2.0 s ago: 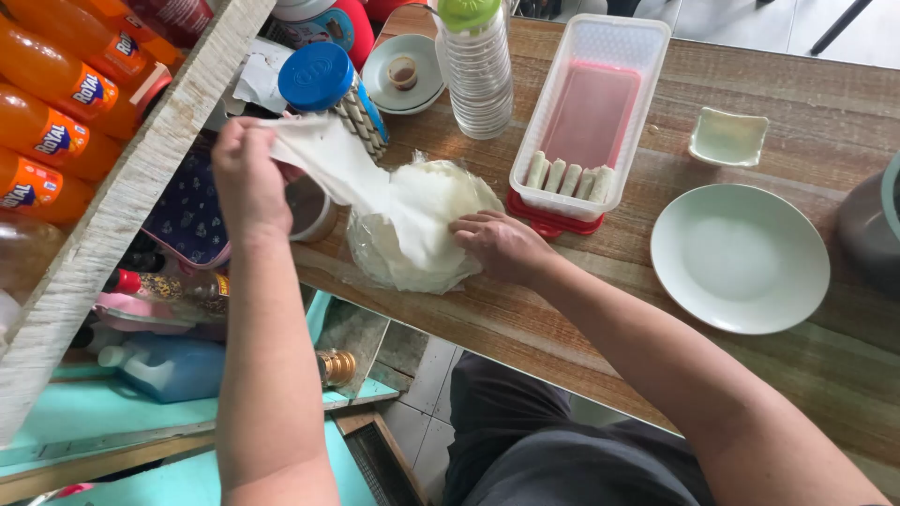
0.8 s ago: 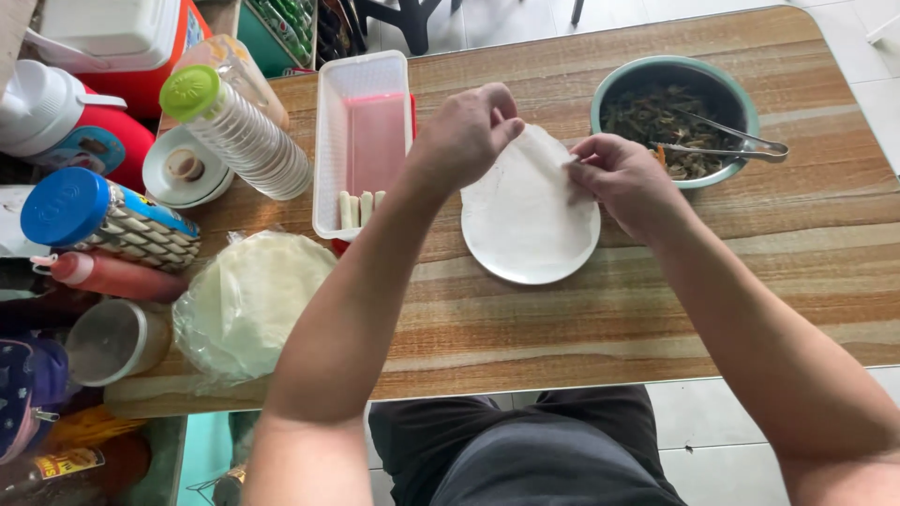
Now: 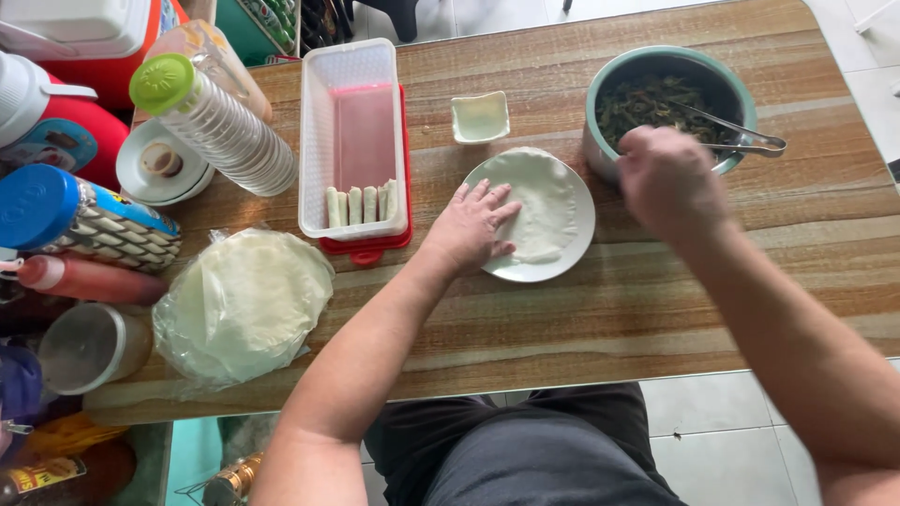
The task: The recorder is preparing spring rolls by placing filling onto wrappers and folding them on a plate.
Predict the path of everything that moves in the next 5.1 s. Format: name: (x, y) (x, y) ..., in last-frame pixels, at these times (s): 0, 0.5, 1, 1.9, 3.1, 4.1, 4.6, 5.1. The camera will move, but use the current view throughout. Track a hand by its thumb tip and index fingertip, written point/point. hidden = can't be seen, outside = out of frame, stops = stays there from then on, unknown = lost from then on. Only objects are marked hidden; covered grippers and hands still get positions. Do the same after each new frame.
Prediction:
metal tongs: (731, 138) (701, 129) (722, 126) (746, 95) (742, 107) (558, 231) (573, 229) (705, 144)
portion of vegetable filling: hidden hidden hidden (690, 94) (684, 105) (520, 237) (533, 237) (542, 236)
left hand: (516, 249)/(519, 201) (524, 251)/(527, 205) (521, 251)/(523, 204) (518, 249)/(518, 196) (516, 250)/(511, 197) (510, 244)/(506, 235) (516, 238)/(519, 227) (537, 246)/(523, 239)
right hand: (619, 157)/(633, 154) (710, 150)/(727, 131) (778, 131)/(782, 127) (781, 106)/(784, 92) (762, 117)/(767, 106) (580, 236)/(571, 226) (608, 234)/(595, 218) (728, 154)/(728, 138)

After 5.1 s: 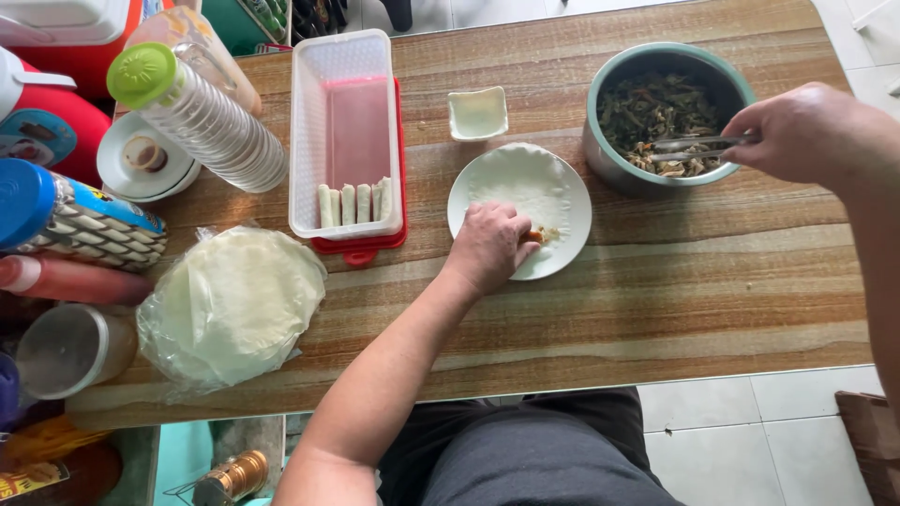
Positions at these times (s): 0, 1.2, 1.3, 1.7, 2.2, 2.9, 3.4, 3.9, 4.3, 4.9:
metal tongs: (706, 145) (580, 214) (577, 217) (625, 190) (696, 135) (721, 127) stops
left hand: (536, 245)/(522, 237) (529, 237)/(528, 214) (534, 235)/(525, 227) (517, 242)/(507, 238) (523, 251)/(511, 239) (537, 246)/(530, 233) (540, 249)/(529, 233) (509, 225)/(518, 214) (518, 234)/(527, 221) (541, 248)/(530, 234)
right hand: (729, 155)/(728, 139) (609, 216)/(595, 207) (605, 217)/(593, 209) (653, 195)/(645, 175) (667, 154)/(680, 137) (556, 235)/(546, 227) (550, 238)/(548, 229) (558, 226)/(553, 223) (561, 216)/(553, 210) (560, 218)/(554, 214)

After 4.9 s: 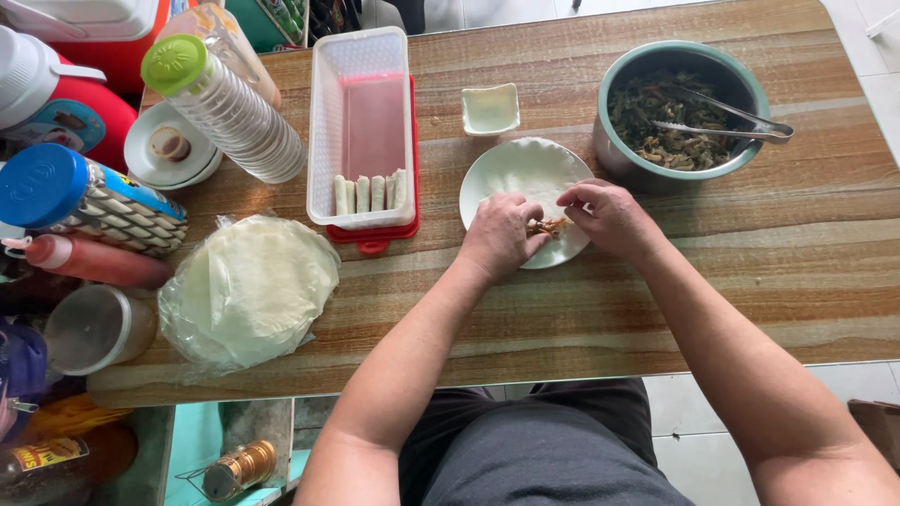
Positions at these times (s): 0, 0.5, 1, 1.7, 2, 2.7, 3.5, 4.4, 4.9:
thin white spring roll wrapper: (534, 190) (534, 190) (534, 190) (555, 213) (555, 205) (539, 206) (539, 216) (547, 219) (549, 225)
round white plate: (529, 204) (529, 204) (529, 204) (547, 215) stops
portion of vegetable filling: (547, 226) (547, 225) (539, 227) (512, 225) (515, 223) (512, 226) (512, 226) (512, 226) hidden
left hand: (547, 238)/(536, 224) (550, 229)/(548, 210) (527, 234)/(529, 199) (508, 203)/(514, 187) (511, 237)/(504, 233) (501, 215)/(498, 213) (500, 195)/(499, 176) (523, 194)/(527, 201) (533, 228)/(517, 210)
right hand: (566, 208)/(560, 205) (565, 205)/(561, 202) (597, 202)/(576, 195) (553, 265)/(544, 252) (528, 256)/(528, 250) (528, 225)/(524, 217) (536, 183)/(538, 180) (570, 190)/(560, 187) (595, 213)/(581, 202)

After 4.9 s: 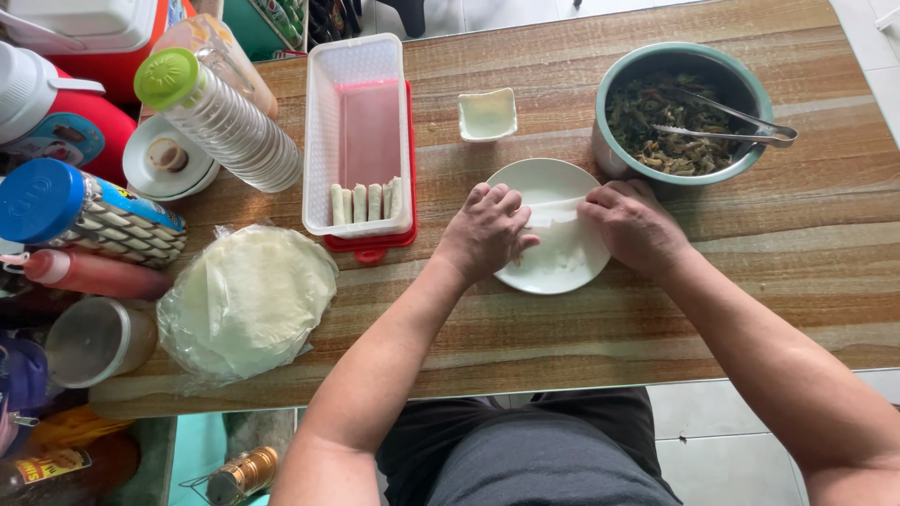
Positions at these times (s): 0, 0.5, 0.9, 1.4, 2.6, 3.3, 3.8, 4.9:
thin white spring roll wrapper: (551, 233) (552, 232) (563, 229) (536, 247) (566, 231) stops
round white plate: (546, 226) (546, 226) (546, 226) (534, 254) (551, 236) stops
portion of vegetable filling: hidden hidden hidden (539, 285) (588, 225) (586, 226) (587, 227) (592, 234)
left hand: (535, 237)/(519, 218) (535, 258)/(515, 211) (550, 253)/(526, 213) (517, 269)/(504, 268) (562, 248)/(556, 179) (557, 253)/(556, 195) (558, 254)/(554, 197) (561, 251)/(555, 206)
right hand: (598, 221)/(584, 210) (599, 224)/(585, 212) (612, 223)/(613, 195) (562, 190)/(542, 184) (587, 203)/(586, 197) (589, 198)/(583, 201) (585, 202)/(587, 198) (579, 212)/(580, 204)

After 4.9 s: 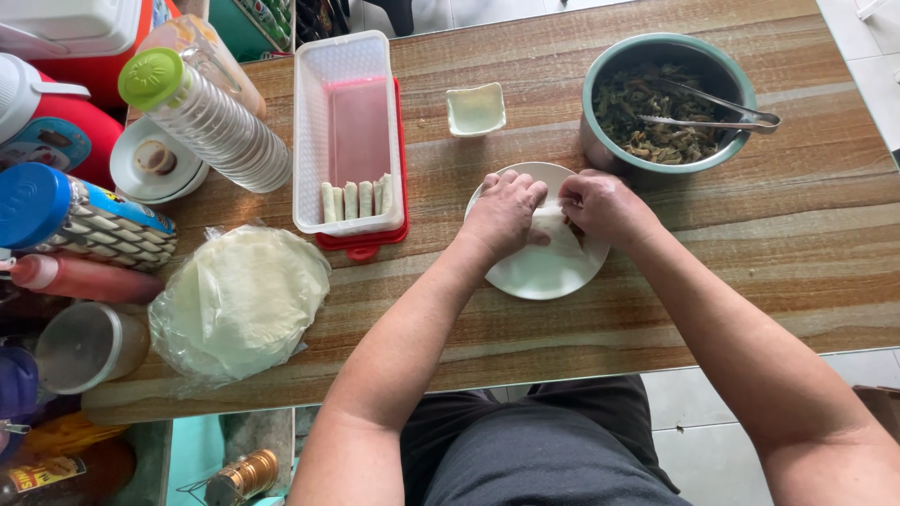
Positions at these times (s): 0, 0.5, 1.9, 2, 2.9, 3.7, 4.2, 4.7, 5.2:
thin white spring roll wrapper: (553, 224) (554, 228) (516, 231) (515, 232) (520, 232) (518, 229) (515, 225) (506, 224) (528, 238)
left hand: (546, 246)/(539, 202) (543, 247)/(536, 211) (483, 189)/(484, 176) (478, 195)/(482, 185) (503, 236)/(490, 228) (484, 206)/(487, 214) (485, 192)/(482, 198) (552, 259)/(538, 210) (532, 249)/(531, 213)
right hand: (563, 208)/(564, 199) (581, 219)/(565, 211) (553, 236)/(549, 228) (553, 236)/(549, 228) (551, 229)/(546, 217) (550, 230)/(545, 218) (551, 232)/(542, 215) (548, 229)/(543, 217) (546, 261)/(547, 236)

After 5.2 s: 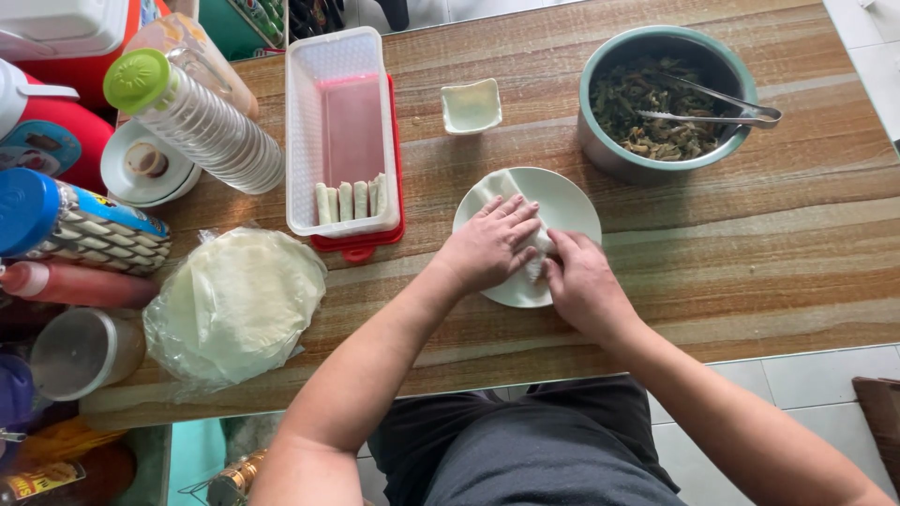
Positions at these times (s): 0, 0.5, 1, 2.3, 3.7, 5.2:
thin white spring roll wrapper: (532, 236) (523, 224) (523, 215) (529, 217) (521, 217) (521, 221)
left hand: (536, 247)/(534, 210) (517, 236)/(508, 194) (515, 225)/(511, 185) (526, 243)/(523, 234) (529, 253)/(527, 227) (507, 223)/(509, 199)
right hand: (550, 259)/(551, 234) (546, 233)/(533, 214) (552, 227)/(534, 211) (542, 234)/(537, 217) (547, 228)/(535, 195) (538, 221)/(532, 194)

